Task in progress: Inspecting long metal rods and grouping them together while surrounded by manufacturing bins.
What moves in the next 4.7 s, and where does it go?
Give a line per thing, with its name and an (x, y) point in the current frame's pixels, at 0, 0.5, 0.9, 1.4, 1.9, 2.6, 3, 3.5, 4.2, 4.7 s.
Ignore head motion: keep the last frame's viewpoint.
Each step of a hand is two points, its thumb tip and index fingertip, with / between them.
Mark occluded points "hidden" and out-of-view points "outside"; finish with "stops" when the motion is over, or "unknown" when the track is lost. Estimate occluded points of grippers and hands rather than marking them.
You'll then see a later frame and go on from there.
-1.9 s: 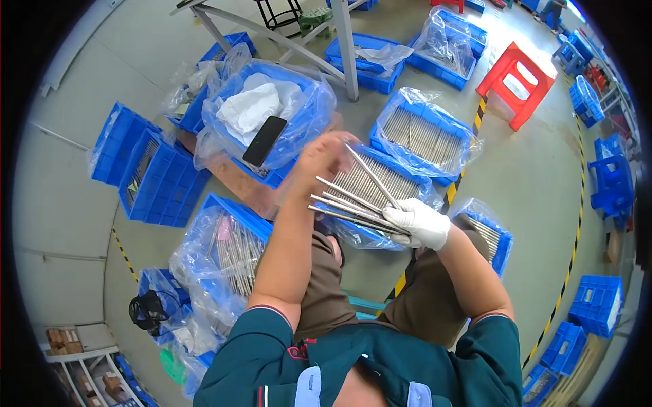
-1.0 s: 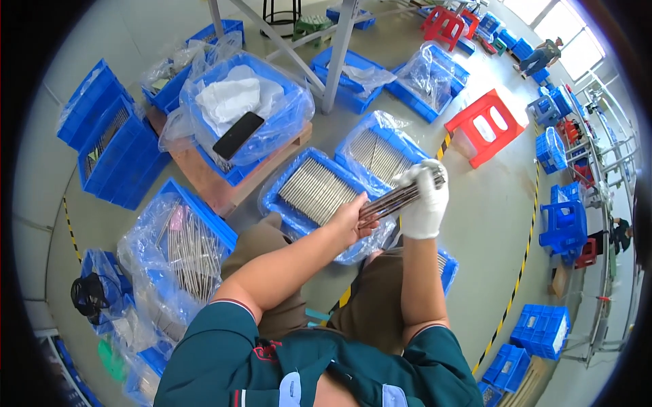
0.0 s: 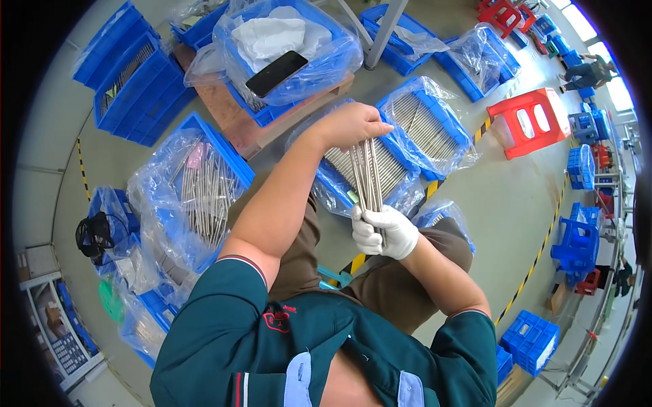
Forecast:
bundle of metal rods: (367, 183) (422, 152) (425, 145) (420, 143) (427, 143) (408, 146) (403, 148) (399, 157) (403, 151) (387, 160)
small metal ring gauge: hidden hidden (389, 106) (389, 111) (409, 147) (381, 103) (398, 149) (379, 103) (375, 121) (375, 101)
left hand: (388, 130)/(374, 136) (353, 78)/(360, 93) (375, 92)/(390, 107) (384, 105)/(393, 113) (408, 150)/(412, 143) (377, 101)/(385, 105) (396, 154)/(400, 145) (376, 101)/(385, 105) (376, 119)/(381, 117) (371, 100)/(384, 101)
right hand: (372, 208)/(360, 217) (421, 173)/(409, 183) (427, 174)/(421, 175) (424, 174)/(423, 172) (432, 168)/(430, 165) (420, 174)/(419, 176) (419, 174)/(415, 176) (416, 181)/(409, 175) (413, 178)/(406, 184) (403, 186)/(398, 189)

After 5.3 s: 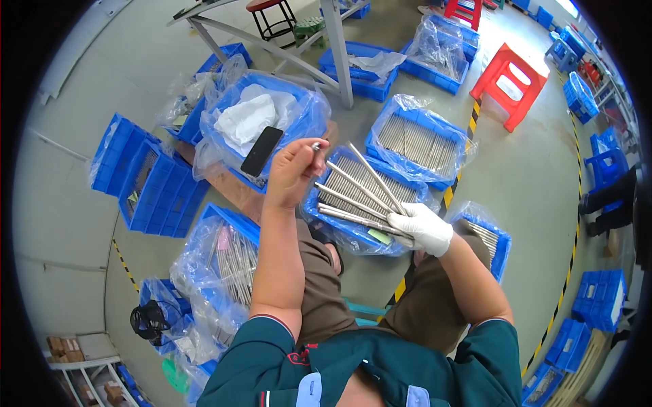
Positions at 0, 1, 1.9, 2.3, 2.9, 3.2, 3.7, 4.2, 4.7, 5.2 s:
bundle of metal rods: (369, 201) (379, 193) (385, 207) (389, 204) hidden hidden hidden hidden hidden hidden
small metal ring gauge: (315, 148) (304, 134) (310, 147) (310, 145) (317, 146) (325, 139) (328, 135) (328, 129) (329, 128) (329, 135)
left hand: (311, 147)/(326, 143) (295, 132)/(315, 131) (291, 139)/(325, 141) (288, 141)/(323, 145) (299, 140)/(329, 147) (309, 133)/(335, 142) (315, 127)/(336, 139) (316, 122)/(335, 133) (317, 122)/(336, 132) (316, 128)/(336, 140)
right hand: (388, 215)/(396, 227) (397, 211)/(397, 227) (378, 217)/(378, 213) (377, 212)/(380, 214) (387, 198)/(390, 200) (392, 150)/(389, 155) (440, 166)/(443, 167) (435, 161)/(438, 163) (426, 158)/(432, 160) (435, 154)/(437, 157)

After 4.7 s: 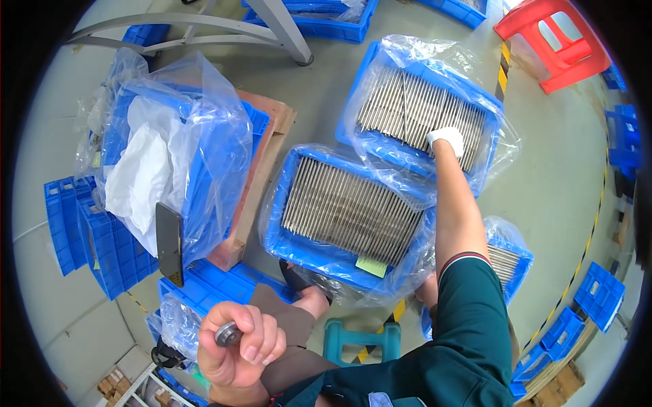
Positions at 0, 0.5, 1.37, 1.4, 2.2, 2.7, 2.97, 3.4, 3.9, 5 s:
bundle of metal rods: hidden (458, 126) (385, 382) (383, 383) (351, 376) outside (381, 387) (383, 387) (405, 348) (411, 342)
small metal ring gauge: (227, 334) (235, 356) (296, 335) (298, 335) (220, 333) (229, 366) (235, 402) (257, 403) outside (319, 394)
left hand: (196, 332)/(246, 329) (204, 353)/(253, 352) (276, 322)/(303, 342) (276, 323)/(303, 342) (202, 327)/(229, 336) (206, 361)/(239, 367) outside/(246, 394) outside/(263, 394) outside/(299, 405) outside/(346, 388)
right hand: (437, 136)/(445, 137) (450, 127)/(453, 133) (306, 398)/(312, 390) (305, 398)/(310, 392) (371, 389)/(374, 379) outside (389, 397)/(400, 384) (399, 397)/(407, 385) (422, 367)/(431, 349) (426, 364)/(436, 345)

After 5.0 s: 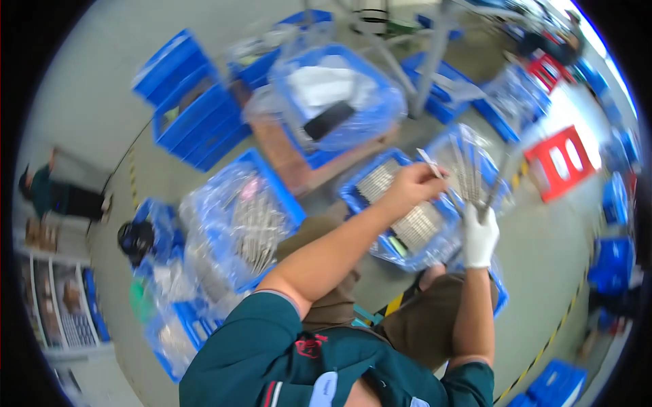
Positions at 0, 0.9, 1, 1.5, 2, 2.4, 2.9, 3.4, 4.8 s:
bundle of metal rods: (467, 183) (449, 192) (447, 193) (459, 189) (463, 196) (459, 192) (450, 194) (455, 182) (438, 197)
small metal ring gauge: (436, 171) (421, 159) (420, 160) (446, 185) (450, 193) (446, 191) (438, 191) (440, 181) (423, 161)
left hand: (443, 184)/(446, 177) (424, 159)/(429, 160) (425, 165)/(430, 161) (348, 166)/(355, 162) (245, 346)/(253, 349) (245, 343)/(254, 346) (313, 180)/(318, 175) (439, 183)/(444, 179) (423, 163)/(427, 161)
right hand: (470, 208)/(473, 205) (453, 215)/(450, 215) (453, 215)/(452, 214) (462, 215)/(459, 219) (468, 221)/(464, 225) (465, 221)/(460, 222) (459, 222)/(453, 222) (461, 209)/(457, 210) (456, 214)/(448, 215)

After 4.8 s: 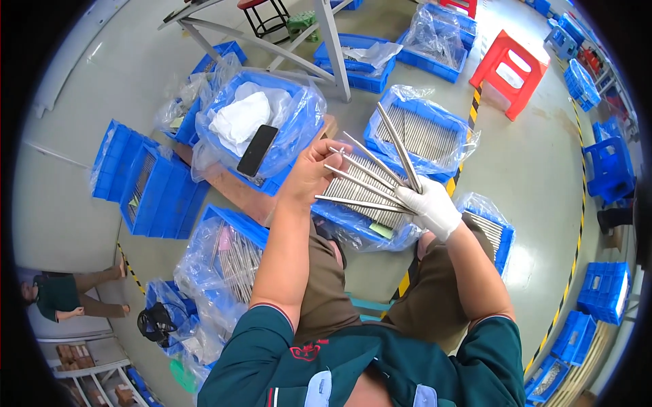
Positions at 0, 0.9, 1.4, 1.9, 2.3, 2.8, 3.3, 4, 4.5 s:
bundle of metal rods: (374, 178) (364, 173) (368, 187) (365, 189) (358, 189) (360, 202) (357, 204) (357, 201) (368, 188)
small metal ring gauge: (340, 153) (356, 170) (326, 147) (322, 149) (356, 172) (325, 143) (333, 155) (291, 134) (332, 150)
left hand: (338, 156)/(347, 150) (355, 175)/(356, 167) (320, 148)/(331, 145) (318, 152)/(329, 147) (353, 179)/(359, 169) (314, 143)/(331, 141) (325, 159)/(341, 151) (285, 133)/(296, 130) (325, 146)/(332, 151)
right hand: (399, 187)/(395, 190) (387, 188)/(391, 184) (387, 200)/(388, 205) (387, 203)/(388, 209) (381, 202)/(383, 209) (381, 218)/(385, 233) (380, 220)/(385, 236) (378, 214)/(379, 223) (390, 198)/(403, 198)

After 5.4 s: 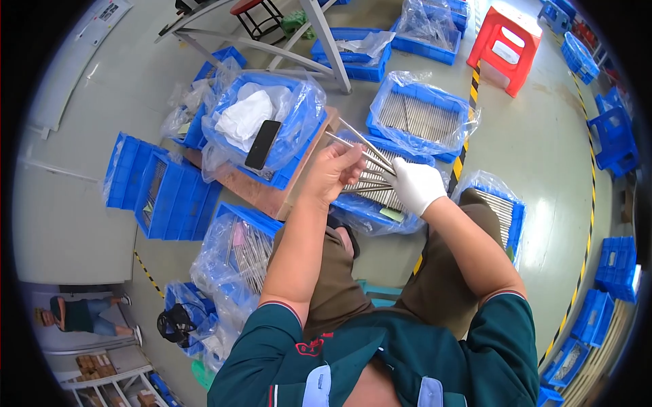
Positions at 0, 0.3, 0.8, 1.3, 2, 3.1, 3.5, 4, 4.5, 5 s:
bundle of metal rods: (367, 165) (372, 172) (405, 112) (405, 138) (388, 152) (388, 135) (400, 121) (388, 134) (382, 138) (386, 131)
small metal ring gauge: (360, 150) (308, 136) hidden hidden hidden hidden (319, 129) (323, 127) (325, 131) (362, 146)
left hand: (358, 150)/(362, 153) (306, 127)/(311, 135) (364, 147)/(381, 153) (393, 151)/(411, 151) (337, 131)/(341, 140) (291, 126)/(306, 130) (305, 125)/(324, 127) (311, 127)/(327, 124) (316, 132)/(327, 126) (359, 148)/(365, 141)
right hand: (386, 174)/(399, 175) (387, 179)/(401, 179) (390, 145)/(397, 160) (380, 129)/(388, 115) (448, 112)/(425, 128) (395, 161)/(394, 172) (404, 152)/(406, 161) (402, 164)/(403, 157) (402, 166)/(403, 159) (401, 159)/(400, 157)

